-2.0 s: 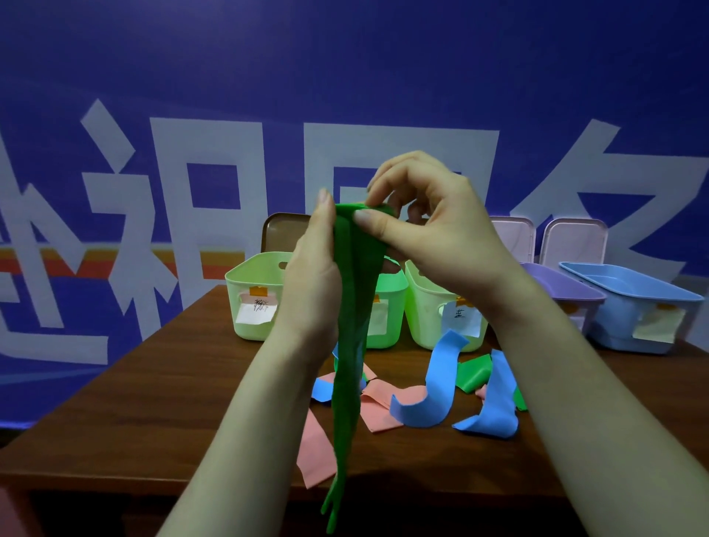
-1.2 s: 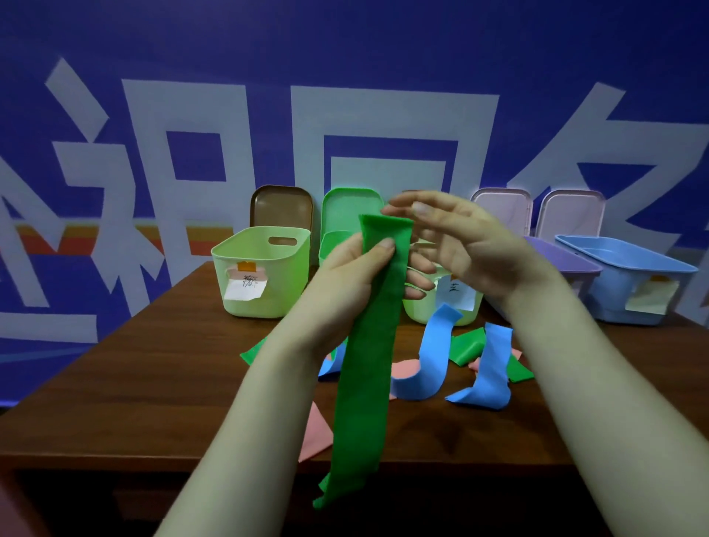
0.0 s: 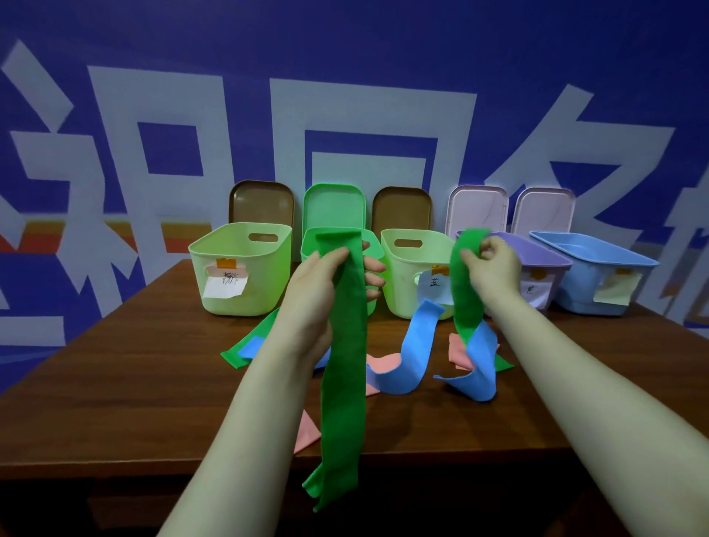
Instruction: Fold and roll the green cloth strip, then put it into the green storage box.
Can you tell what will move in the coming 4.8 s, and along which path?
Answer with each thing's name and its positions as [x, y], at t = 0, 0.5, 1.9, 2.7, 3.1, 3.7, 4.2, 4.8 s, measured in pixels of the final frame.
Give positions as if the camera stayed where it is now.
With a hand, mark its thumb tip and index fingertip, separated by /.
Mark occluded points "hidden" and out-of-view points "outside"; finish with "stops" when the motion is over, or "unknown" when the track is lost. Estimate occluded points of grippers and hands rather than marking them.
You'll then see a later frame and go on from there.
green cloth strip bundle: [346, 360] [327, 358] [299, 302] [332, 316] [324, 329] [231, 368] [195, 383] [228, 385]
green cloth strip: [466, 290] [393, 239] [346, 338] hidden hidden hidden hidden hidden
blue cloth strip: [253, 348] [253, 348] [253, 348] [253, 348] [253, 348] [253, 348] [309, 349] [343, 356]
left hand: [345, 249]/[370, 245] [339, 223]/[330, 222] [269, 142]/[343, 165] [302, 151]/[387, 181] [338, 173]/[382, 197] [224, 237]/[252, 233] [197, 260]/[226, 255] [231, 263]/[259, 260]
right hand: [467, 251]/[474, 252] [407, 180]/[407, 177] [340, 186]/[347, 168] [329, 163]/[334, 149] [333, 174]/[322, 160] [296, 243]/[296, 248] [321, 336]/[343, 342] [327, 313]/[331, 317]

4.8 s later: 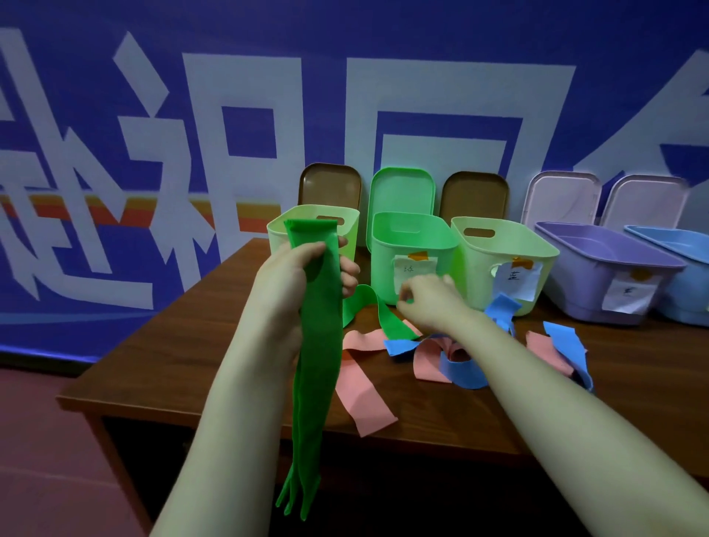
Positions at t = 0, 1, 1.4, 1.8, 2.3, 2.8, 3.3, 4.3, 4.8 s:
green cloth strip bundle: [318, 360] [305, 356] [334, 328] [322, 386] [311, 358] [319, 337] [324, 330] [414, 318] [411, 319]
green cloth strip: [368, 299] [357, 296] [374, 275] [378, 303] [372, 294] [386, 286] [390, 215] hidden hidden
blue cloth strip: [427, 343] [552, 357] stops
left hand: [324, 242]/[349, 241] [317, 245]/[340, 244] [371, 262]/[367, 246] [384, 258]/[372, 232] [338, 223]/[340, 215] [346, 215]/[338, 215] [345, 193]/[353, 204] [378, 138]/[459, 164] [381, 158]/[458, 189]
right hand: [399, 299]/[402, 303] [386, 300]/[389, 300] [390, 246]/[384, 244] [376, 239]/[372, 244] [387, 227]/[380, 218] [411, 164]/[410, 156] [444, 119]/[439, 105] [422, 155]/[425, 145] [419, 163]/[422, 153]

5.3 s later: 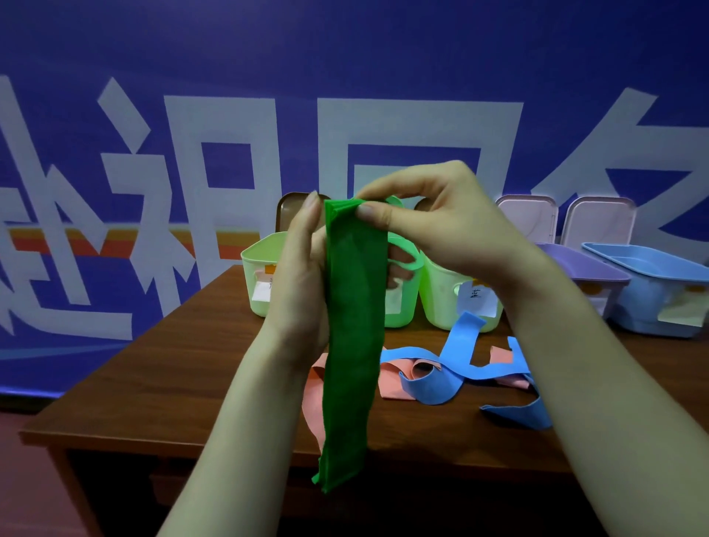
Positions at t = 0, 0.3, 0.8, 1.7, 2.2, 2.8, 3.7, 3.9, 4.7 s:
green cloth strip bundle: [353, 338] [363, 330] [381, 300] [401, 304] [399, 305] [437, 345] [400, 335] [414, 322] [389, 328]
left hand: [327, 194]/[402, 214] [364, 229]/[373, 220] [373, 209]/[374, 193] [392, 198]/[394, 186] [387, 198]/[383, 169] [388, 177]/[400, 190] [394, 216]/[388, 174] [401, 220]/[394, 193] [391, 212]/[401, 216]
right hand: [362, 204]/[352, 204] [375, 192]/[367, 190] [377, 158]/[373, 161] [417, 196]/[405, 178] [423, 196]/[415, 159] [433, 201]/[429, 188] [421, 219]/[408, 197] [425, 218]/[421, 196] [411, 244]/[411, 199]

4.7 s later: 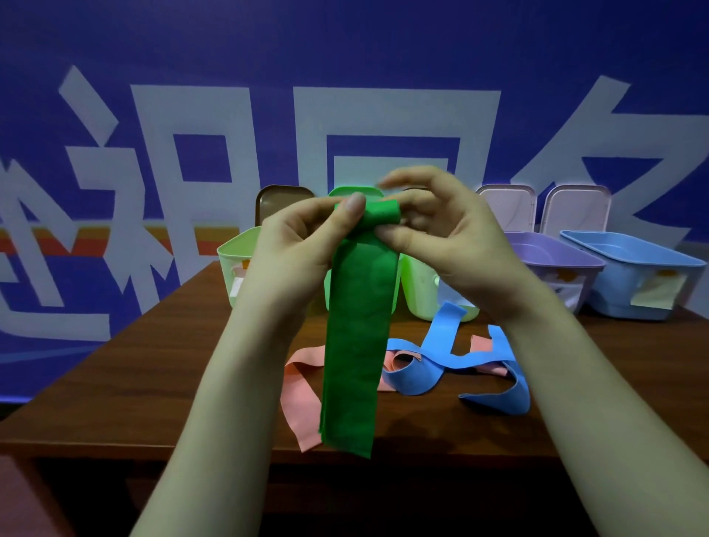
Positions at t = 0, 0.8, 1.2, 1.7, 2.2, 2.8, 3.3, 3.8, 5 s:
green cloth strip bundle: [359, 321] [393, 318] [384, 307] [364, 299] [354, 299] [372, 306] [353, 310] [357, 304] [363, 278]
left hand: [357, 202]/[369, 206] [382, 235]/[365, 203] [382, 246]/[372, 212] [348, 189]/[391, 205] [348, 215]/[358, 202] [357, 215]/[361, 221] [359, 225]/[338, 212] [369, 261]/[339, 209] [356, 251]/[339, 207]
right hand: [379, 235]/[378, 189] [397, 207]/[364, 223] [391, 212]/[363, 215] [383, 208]/[367, 194] [372, 235]/[363, 203] [373, 268]/[371, 220] [356, 262]/[335, 237] [370, 234]/[352, 224] [379, 251]/[361, 230]

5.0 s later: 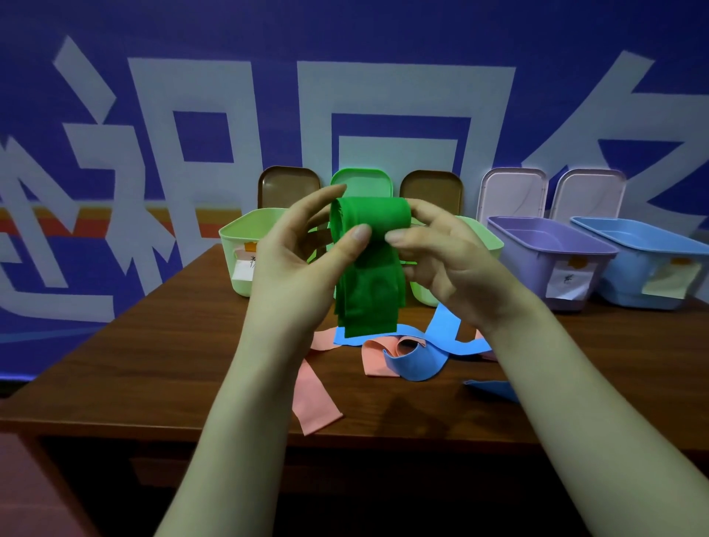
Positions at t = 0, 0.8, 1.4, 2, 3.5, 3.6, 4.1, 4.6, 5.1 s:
green cloth strip bundle: [370, 260] [379, 238] [370, 225] [380, 223] [382, 199] [384, 189] [367, 61] [359, 61] [364, 180]
left hand: [364, 231]/[345, 185] [356, 203]/[360, 199] [366, 232]/[336, 180] [375, 249]/[364, 202] [377, 205]/[374, 200] [377, 196]/[377, 193] [362, 73]/[360, 90] [355, 73]/[351, 92] [362, 181]/[361, 192]
right hand: [388, 232]/[368, 210] [373, 254]/[383, 194] [383, 239]/[370, 205] [398, 239]/[393, 205] [393, 205]/[386, 192] [393, 195]/[387, 185] [376, 71]/[371, 73] [369, 67]/[365, 70] [369, 178]/[376, 189]

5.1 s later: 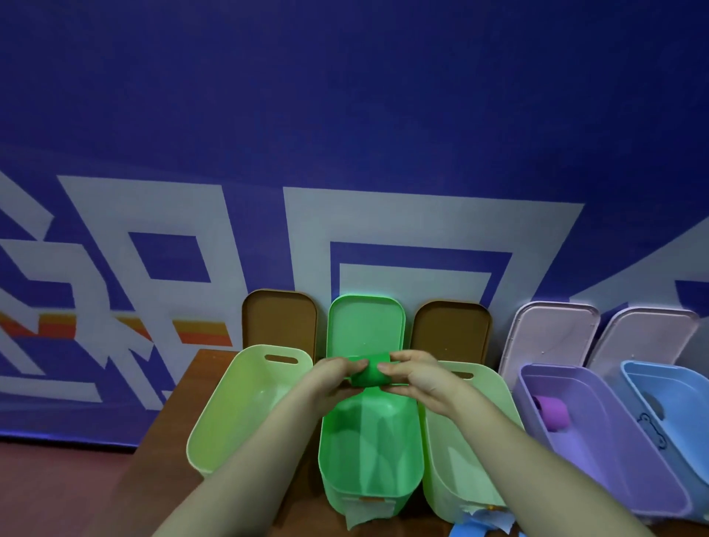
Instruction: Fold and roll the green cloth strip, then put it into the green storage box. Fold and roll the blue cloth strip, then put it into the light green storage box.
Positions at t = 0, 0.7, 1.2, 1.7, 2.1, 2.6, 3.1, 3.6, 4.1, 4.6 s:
green cloth strip bundle: [369, 370] [369, 392] [366, 398] [365, 398] [367, 399] [366, 397] [366, 397] [366, 397] [366, 397] hidden
left hand: [367, 366]/[365, 367] [368, 393]/[350, 393] [364, 395]/[350, 397] [351, 399]/[353, 404] [353, 373]/[354, 391] [353, 370]/[349, 382] [347, 425]/[353, 435] [369, 511]/[369, 517] outside outside
right hand: [376, 371]/[384, 360] [375, 401]/[381, 394] [371, 405]/[371, 404] [369, 399]/[372, 400] [371, 384]/[380, 385] [388, 373]/[394, 370] [404, 410]/[405, 403] [409, 508]/[413, 519] outside outside

